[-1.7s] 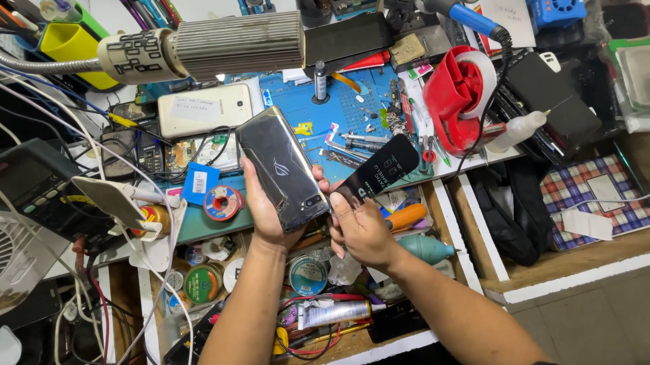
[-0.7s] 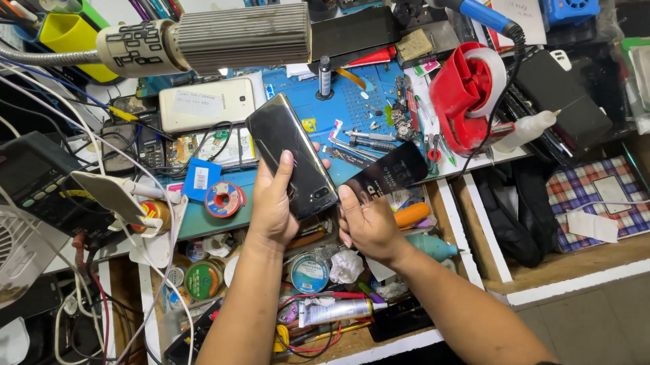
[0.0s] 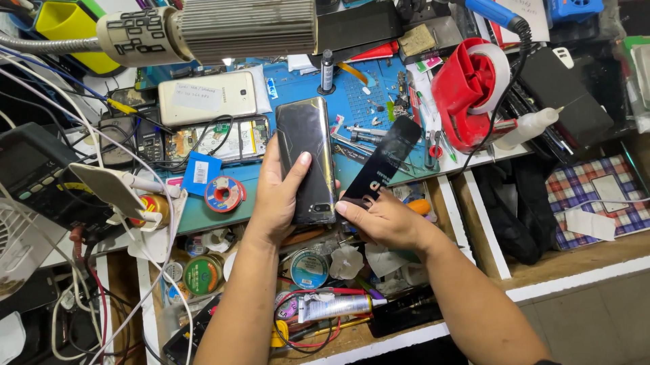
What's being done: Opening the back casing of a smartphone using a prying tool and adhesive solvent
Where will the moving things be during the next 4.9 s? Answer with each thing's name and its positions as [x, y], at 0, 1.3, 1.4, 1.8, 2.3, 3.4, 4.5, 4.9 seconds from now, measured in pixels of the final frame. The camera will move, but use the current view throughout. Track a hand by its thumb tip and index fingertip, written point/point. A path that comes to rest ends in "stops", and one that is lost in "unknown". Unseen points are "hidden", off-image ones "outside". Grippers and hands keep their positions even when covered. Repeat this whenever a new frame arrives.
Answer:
thin black plastic prying sheet: [383, 162] [381, 179] [390, 165] [384, 195] [379, 184] [389, 150] [405, 183] [374, 214]
left hand: [309, 152]/[303, 131] [316, 156]/[300, 128] [315, 155]/[300, 129] [316, 155]/[296, 131] [318, 158]/[298, 131] [317, 154]/[299, 135] [318, 156]/[301, 135] [321, 159]/[299, 132]
right hand: [341, 192]/[347, 222] [339, 195]/[343, 221] [343, 206]/[345, 225] [330, 201]/[328, 203] [335, 197]/[334, 211] [343, 192]/[352, 226] [341, 198]/[352, 224] [337, 191]/[350, 221]

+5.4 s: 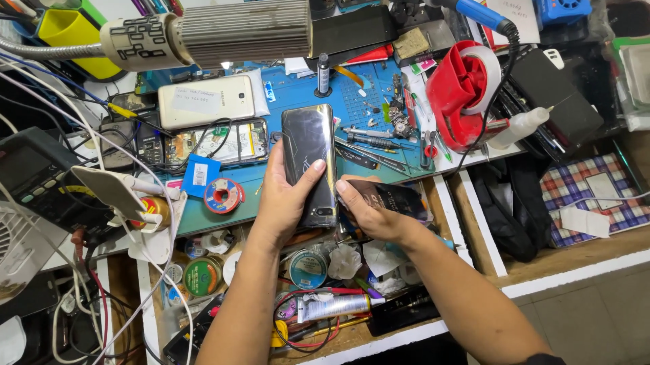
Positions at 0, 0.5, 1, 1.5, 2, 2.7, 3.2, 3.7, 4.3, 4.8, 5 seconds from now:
thin black plastic prying sheet: [388, 200] [386, 204] [375, 194] [393, 154] [383, 169] [371, 180] [370, 168] [366, 165] [386, 148] [373, 158] [375, 145]
left hand: [320, 160]/[302, 135] [315, 156]/[302, 137] [322, 161]/[303, 134] [318, 157]/[303, 150] [318, 151]/[301, 152] [325, 161]/[303, 152] [322, 156]/[302, 150] [323, 159]/[304, 153] [314, 149]/[302, 152] [305, 144]/[294, 149] [301, 143]/[290, 148]
right hand: [328, 172]/[343, 205] [338, 190]/[342, 216] [325, 179]/[330, 210] [341, 177]/[340, 207] [337, 191]/[330, 200] [336, 190]/[331, 200] [336, 185]/[327, 199] [341, 175]/[338, 209] [342, 187]/[346, 219] [340, 186]/[344, 221] [344, 183]/[341, 209]

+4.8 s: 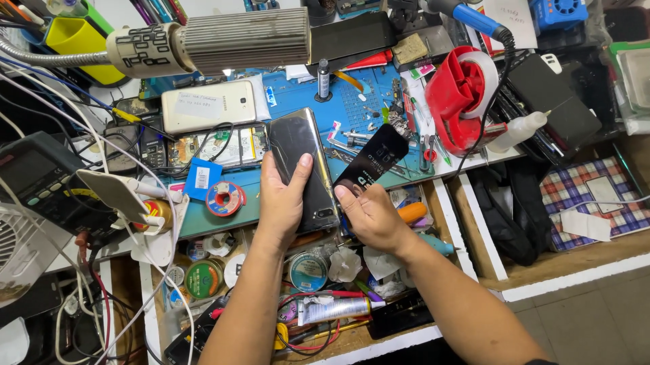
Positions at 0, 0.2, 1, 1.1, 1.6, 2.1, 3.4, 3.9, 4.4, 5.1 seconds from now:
thin black plastic prying sheet: [373, 161] [375, 149] [392, 161] [392, 161] [390, 165] [387, 180] [395, 167] [389, 176] [370, 192] [370, 182]
left hand: [305, 148]/[295, 153] [301, 147]/[291, 151] [317, 159]/[304, 158] [317, 158]/[304, 159] [306, 151]/[299, 155] [304, 149]/[297, 156] [311, 151]/[302, 158] [313, 153]/[304, 159] stops
right hand: [340, 189]/[344, 223] [344, 186]/[341, 212] [349, 187]/[345, 190] [349, 187]/[345, 189] [343, 196]/[351, 226] [348, 196]/[358, 228] [351, 200]/[361, 226] [341, 194]/[342, 219] [322, 183]/[320, 193] [340, 181]/[334, 185]

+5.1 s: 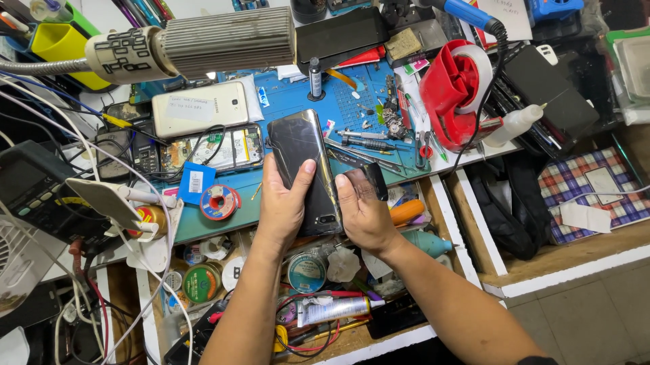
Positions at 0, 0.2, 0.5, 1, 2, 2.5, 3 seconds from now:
black smartphone: [304, 173] [304, 172] [303, 172] [306, 171] [327, 182] [328, 183] [303, 171]
thin black plastic prying sheet: [366, 181] [367, 177] [382, 169] [369, 182] [430, 137] [381, 164] [393, 128]
left hand: [309, 155]/[295, 157] [309, 156]/[295, 157] [303, 151]/[294, 157] [306, 153]/[297, 159] [338, 172]/[319, 169] [340, 174]/[321, 168] [302, 154]/[296, 154]
right hand: [335, 181]/[329, 186] [338, 176]/[329, 187] [332, 180]/[331, 192] [356, 175]/[354, 187] [358, 155]/[360, 157] [359, 159]/[365, 158] [351, 174]/[354, 172]

